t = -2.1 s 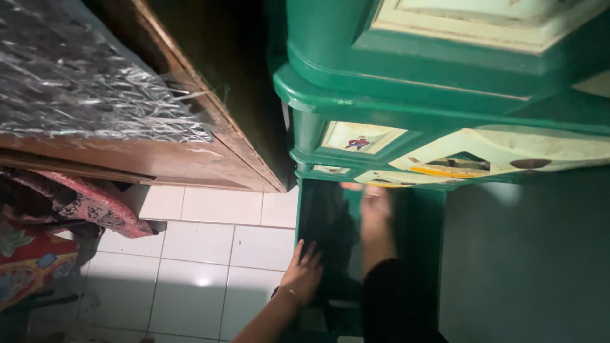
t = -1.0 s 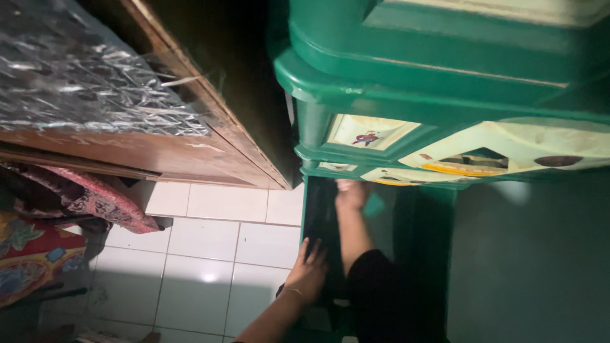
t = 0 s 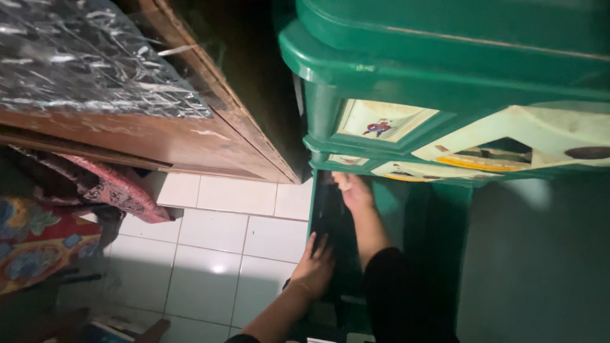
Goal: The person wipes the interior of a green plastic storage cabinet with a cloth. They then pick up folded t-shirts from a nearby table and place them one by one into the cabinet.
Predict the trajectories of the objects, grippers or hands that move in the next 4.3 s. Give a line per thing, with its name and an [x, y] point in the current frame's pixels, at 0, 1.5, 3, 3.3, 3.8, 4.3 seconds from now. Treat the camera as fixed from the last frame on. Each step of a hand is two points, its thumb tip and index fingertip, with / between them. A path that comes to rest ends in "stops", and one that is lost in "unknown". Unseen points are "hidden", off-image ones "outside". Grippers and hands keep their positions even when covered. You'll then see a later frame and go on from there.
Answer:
cream and orange checked cloth: [341, 179] [347, 267] [334, 188] [328, 227] [316, 282] [328, 190]
left hand: [328, 273]/[331, 258] [334, 271]/[337, 257] [307, 231]/[316, 209] [307, 231]/[316, 210] [304, 229]/[314, 209] [306, 218]/[310, 201]
right hand: [350, 169]/[351, 159] [320, 279]/[320, 264] [327, 185]/[319, 183] [316, 228]/[310, 226] [310, 268]/[308, 270] [332, 175]/[328, 171]

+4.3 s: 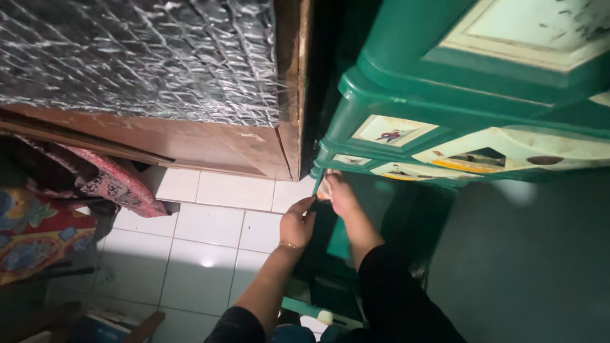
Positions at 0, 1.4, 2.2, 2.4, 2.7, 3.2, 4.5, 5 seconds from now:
cream and orange checked cloth: [326, 188] [308, 289] [328, 284] [329, 276] [338, 244] [335, 191] [368, 184] [348, 238]
left hand: [309, 213]/[312, 197] [311, 212]/[311, 193] [320, 212]/[312, 192] [320, 213]/[313, 187] [317, 210]/[312, 186] [315, 211]/[309, 184] [318, 211]/[322, 183] [329, 219]/[334, 193]
right hand: [330, 174]/[326, 171] [305, 308]/[295, 292] [332, 313]/[318, 296] [330, 297]/[323, 269] [336, 270]/[325, 256] [325, 203]/[322, 196] [363, 174]/[365, 169] [349, 249]/[347, 246]

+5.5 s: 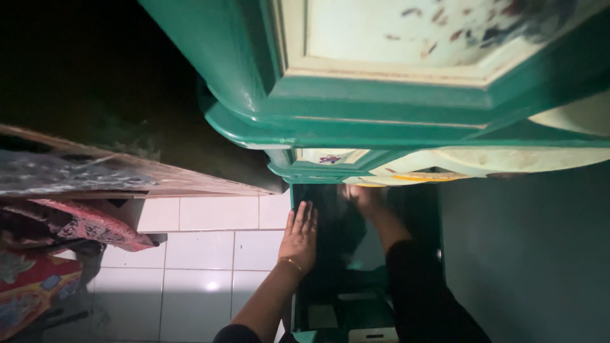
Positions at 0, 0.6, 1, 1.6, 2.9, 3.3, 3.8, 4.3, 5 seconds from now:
cream and orange checked cloth: [353, 192] [358, 257] [377, 188] [381, 256] [396, 190] [400, 221] [408, 193] [425, 245] [399, 288]
left hand: [310, 238]/[314, 211] [311, 238]/[314, 209] [309, 236]/[316, 208] [311, 236]/[315, 208] [310, 235]/[315, 208] [313, 236]/[315, 209] [307, 239]/[319, 216] [310, 237]/[317, 212] [314, 248]/[321, 221]
right hand: [354, 183]/[348, 188] [356, 262]/[356, 258] [370, 189]/[373, 181] [367, 265]/[370, 256] [389, 202]/[395, 194] [392, 222]/[387, 202] [404, 221]/[395, 202] [435, 270]/[425, 254] [399, 292]/[398, 274]

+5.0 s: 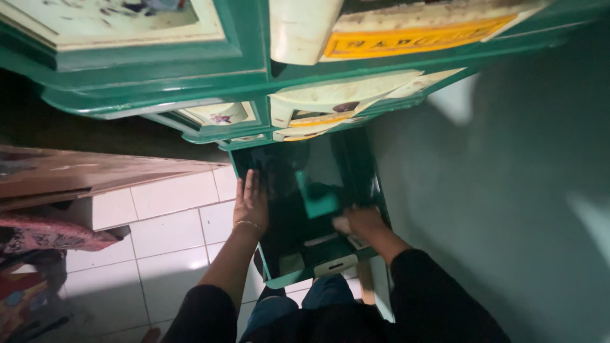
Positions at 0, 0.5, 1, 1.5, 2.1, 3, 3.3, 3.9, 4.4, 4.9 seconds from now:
cream and orange checked cloth: [346, 226] [309, 227] [329, 217] [298, 220] [291, 199] [307, 208] [320, 148] [305, 224] [332, 215] [291, 237]
left hand: [262, 208]/[264, 181] [277, 231]/[279, 210] [270, 231]/[277, 207] [281, 238]/[277, 211] [281, 231]/[278, 204] [280, 225]/[274, 202] [282, 226]/[275, 202] [289, 221]/[282, 201] stops
right hand: [346, 229]/[344, 214] [296, 248]/[297, 237] [320, 226]/[319, 211] [283, 241]/[283, 235] [285, 222]/[277, 211] [303, 225]/[295, 211] [312, 146]/[318, 135] [282, 244]/[289, 233] [309, 225]/[316, 212] [271, 264]/[272, 260]

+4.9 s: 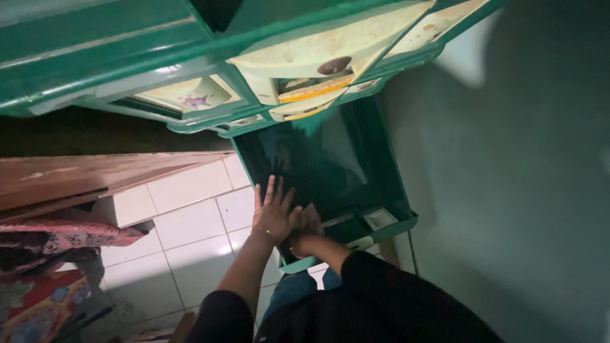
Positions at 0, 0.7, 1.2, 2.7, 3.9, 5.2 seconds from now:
cream and orange checked cloth: [307, 221] [329, 215] [353, 202] [400, 200] [394, 178] [277, 216]
left hand: [299, 208]/[291, 188] [300, 210]/[290, 190] [300, 209]/[289, 188] [383, 200]/[383, 178] [400, 206]/[401, 175] [279, 220]/[276, 208]
right hand: [289, 250]/[290, 245] [314, 226]/[324, 220] [353, 213]/[357, 200] [418, 220]/[419, 206] [400, 199]/[395, 199] [330, 267]/[318, 245]

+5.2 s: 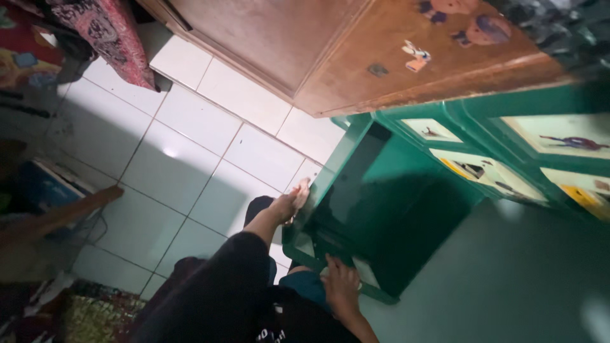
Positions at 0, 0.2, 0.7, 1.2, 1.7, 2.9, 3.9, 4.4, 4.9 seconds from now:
cream and orange checked cloth: [299, 196] [314, 178] [299, 212] [362, 263] [372, 245] [413, 193] outside [454, 341] [312, 184]
green plastic drawer: [376, 210] [376, 210] [376, 210] [381, 216] [396, 202] [401, 154] [401, 154] hidden hidden
left hand: [299, 202]/[303, 189] [305, 197]/[310, 182] [289, 224]/[292, 211] [333, 266]/[357, 239] [349, 247]/[355, 217] [355, 164]/[351, 135] [394, 299]/[452, 293] outside/[476, 322] outside/[100, 342]
right hand: [324, 280]/[329, 256] [324, 281]/[329, 256] [323, 280]/[327, 256] [338, 278]/[340, 258] [383, 263]/[382, 248] [403, 209]/[406, 191] outside [444, 336]/[503, 263] [333, 187]/[299, 110]

